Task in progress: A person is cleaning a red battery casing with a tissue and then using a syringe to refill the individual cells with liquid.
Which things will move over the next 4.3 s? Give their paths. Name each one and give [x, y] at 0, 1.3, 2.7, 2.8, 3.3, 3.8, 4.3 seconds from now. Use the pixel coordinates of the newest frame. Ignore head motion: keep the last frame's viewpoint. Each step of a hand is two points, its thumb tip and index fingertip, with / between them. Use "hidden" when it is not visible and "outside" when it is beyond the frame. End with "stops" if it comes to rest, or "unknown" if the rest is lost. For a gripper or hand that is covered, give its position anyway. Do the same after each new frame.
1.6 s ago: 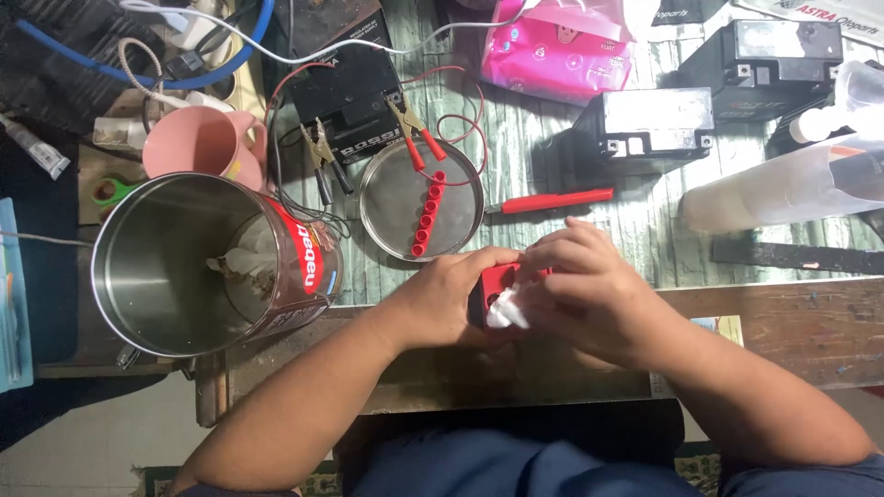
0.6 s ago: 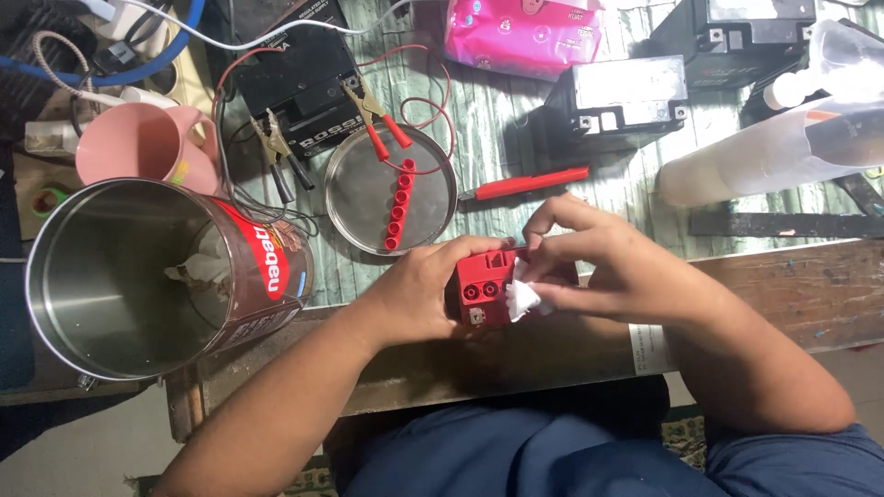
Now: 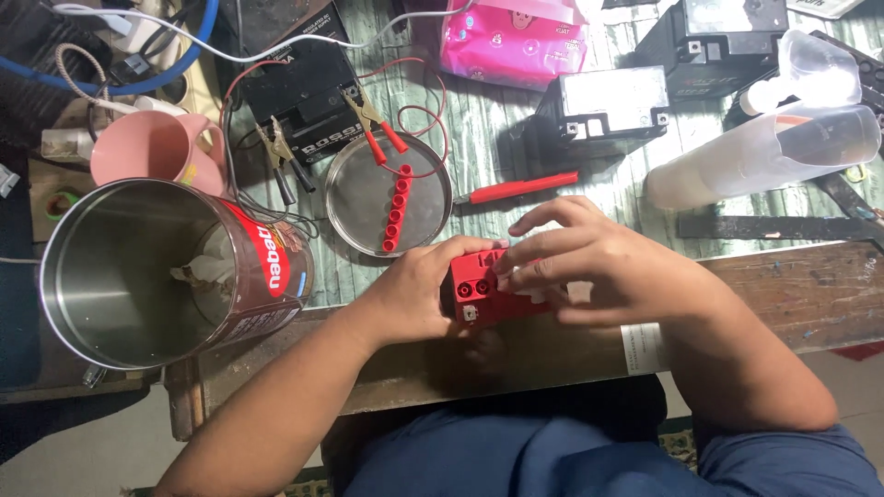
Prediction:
crumpled white tissue: [514, 280] [556, 291] [472, 282] [471, 282] [474, 307] [538, 253] [591, 209]
right hand: [542, 308]/[510, 291] [567, 301]/[556, 280] [480, 307]/[479, 305] [475, 309]/[478, 297] [493, 288]/[495, 306] [622, 270]/[605, 251] outside

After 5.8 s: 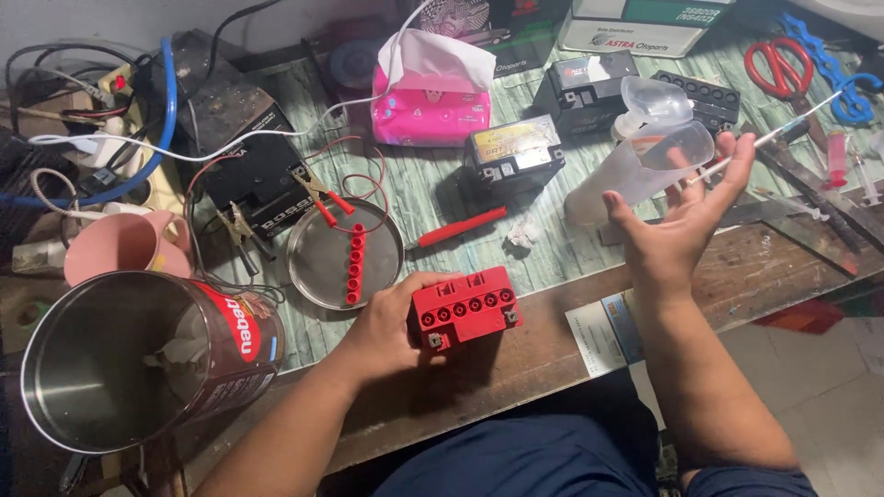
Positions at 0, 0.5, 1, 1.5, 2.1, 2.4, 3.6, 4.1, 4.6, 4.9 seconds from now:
crumpled white tissue: [522, 236] [522, 236] [534, 240] [502, 289] [507, 269] [473, 275] [483, 254] [518, 279] [519, 282] [493, 289]
thin syringe with blue needle hub: [739, 153] [624, 250] [538, 201] [520, 223] [537, 230] [491, 226] [511, 210] [531, 223] stops
red-topped battery: [466, 308] [465, 307] [468, 307] [468, 309] [473, 303] [455, 314] [474, 304] [493, 304] [486, 306] [482, 307]
left hand: [451, 363]/[452, 278] [453, 365]/[447, 281] [454, 364]/[447, 281] [447, 360]/[445, 284] [450, 358]/[446, 283] [447, 367]/[431, 261] [466, 282]/[467, 266] [501, 296]/[503, 289] [503, 290]/[502, 294] [462, 309]/[463, 315]
right hand: [613, 195]/[746, 141] [567, 264]/[614, 237] [524, 242]/[523, 205] [510, 303]/[507, 224] [502, 270]/[523, 222] [465, 288]/[480, 248] [544, 268]/[515, 203] [547, 305]/[534, 207] [542, 282]/[539, 209] [530, 286]/[532, 214]

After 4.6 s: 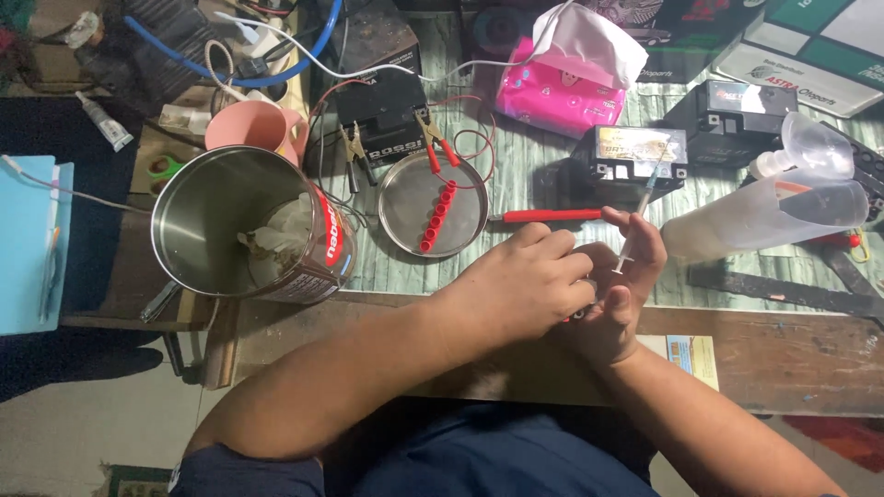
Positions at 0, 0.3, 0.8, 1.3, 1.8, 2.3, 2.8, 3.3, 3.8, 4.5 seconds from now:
crumpled white tissue: [587, 287] [560, 285] [519, 288] [510, 287] [474, 273] [266, 219] stops
thin syringe with blue needle hub: [635, 224] [633, 225] [633, 226] [630, 226] [627, 228] [620, 226] [622, 224] [605, 219] [653, 234] [538, 197]
red-topped battery: [557, 293] [552, 294] [539, 289] [537, 289] [533, 291] [529, 291] [522, 287] stops
left hand: [579, 284]/[574, 289] [532, 288]/[531, 295] [491, 294]/[502, 290] [484, 297]/[494, 292] [442, 294]/[441, 298] [395, 333]/[341, 302] [510, 344]/[517, 235] [507, 322]/[533, 225] [495, 322]/[522, 228] [506, 329]/[503, 239]
right hand: [623, 289]/[643, 220] [610, 289]/[636, 221] [610, 290]/[636, 221] [608, 285]/[634, 222] [606, 281]/[627, 224] [601, 277]/[619, 225] [565, 280]/[621, 225] [556, 267]/[596, 235] [626, 247]/[632, 242] [551, 237]/[550, 203]

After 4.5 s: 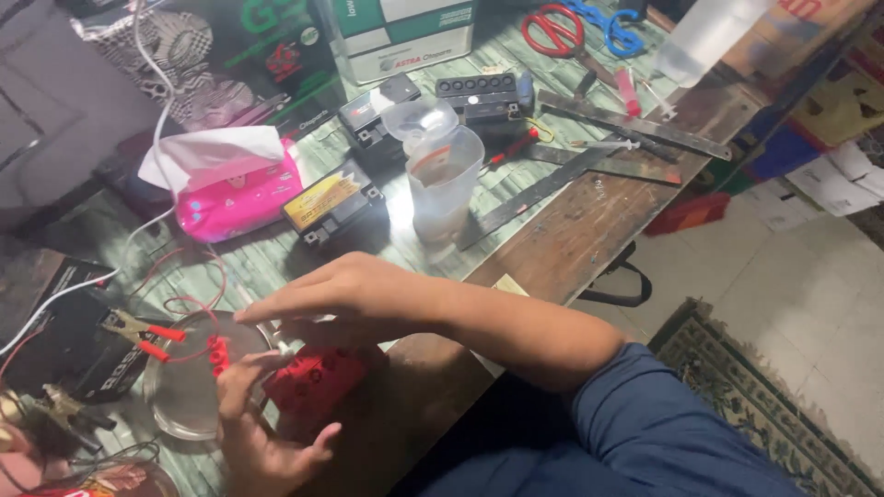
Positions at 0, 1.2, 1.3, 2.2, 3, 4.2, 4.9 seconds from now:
thin syringe with blue needle hub: [257, 312] [235, 352] [234, 349] [259, 342] [261, 341] [239, 342] [276, 374]
left hand: [339, 425]/[267, 364] [277, 388]/[271, 360] [276, 391]/[269, 356] [343, 400]/[275, 351] [343, 393]/[278, 350] [336, 415]/[273, 352] [322, 416]/[302, 406]
right hand: [297, 331]/[248, 326] [553, 183]/[545, 163] [550, 210]/[544, 171] [549, 199]/[545, 179] [556, 207]/[552, 187] [615, 131]/[608, 110] [361, 381]/[334, 384]

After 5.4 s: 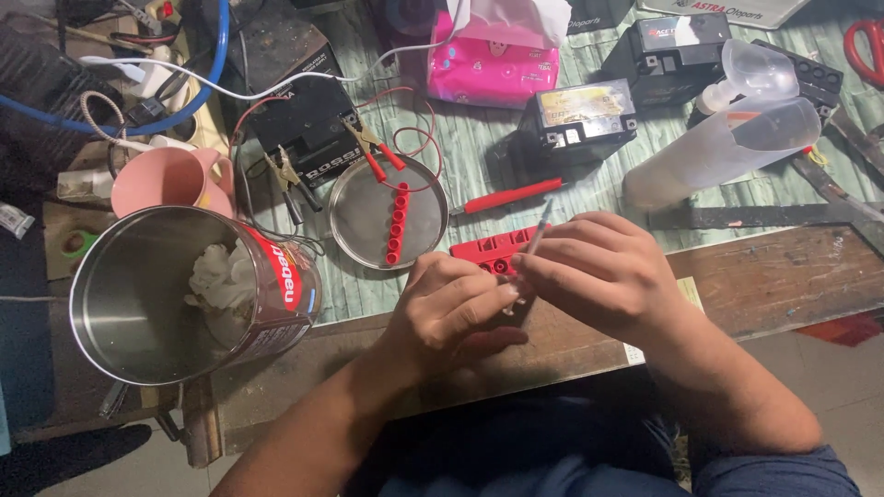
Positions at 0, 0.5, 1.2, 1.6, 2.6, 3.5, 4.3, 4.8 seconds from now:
thin syringe with blue needle hub: [528, 258] outside [835, 160] [819, 177] [811, 196] [774, 181] [852, 196] outside
red-topped battery: [497, 265] [507, 267] [505, 267] [505, 265] [527, 256] [529, 257] [528, 259] [561, 244]
translucent plastic jug with flip lid: [720, 152] [720, 152] [703, 162] [688, 181] stops
left hand: [529, 334]/[512, 292] [519, 323]/[479, 221] [501, 315]/[475, 213] [501, 314]/[479, 216] [510, 320]/[485, 198] [510, 317]/[492, 212] [506, 319]/[477, 212] [511, 317]/[474, 266]
right hand: [516, 276]/[522, 264] [880, 210]/outside [693, 165]/[805, 166] [669, 192]/[784, 180] [744, 223]/[790, 193] [719, 217]/[750, 188] [781, 215]/[844, 186] outside

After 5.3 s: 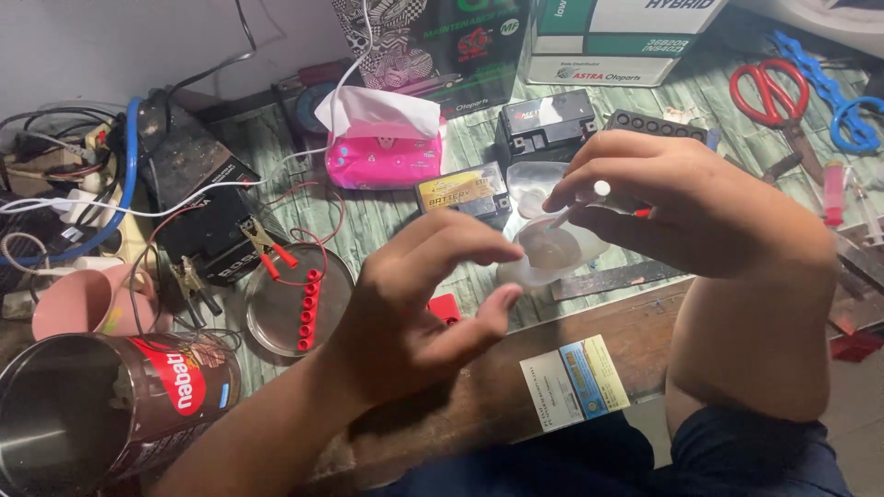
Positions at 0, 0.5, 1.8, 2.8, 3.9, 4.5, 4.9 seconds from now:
thin syringe with blue needle hub: [583, 202] [576, 187] [568, 210] [574, 213] [562, 215] stops
left hand: [512, 290]/[513, 258] [573, 226]/[548, 170] [554, 225]/[561, 205] [572, 222]/[580, 212] [561, 216]/[570, 213] stops
right hand: [578, 218]/[557, 211] [573, 209]/[568, 177] [571, 225]/[576, 206] [587, 226]/[583, 218] [573, 211]/[571, 211] stops

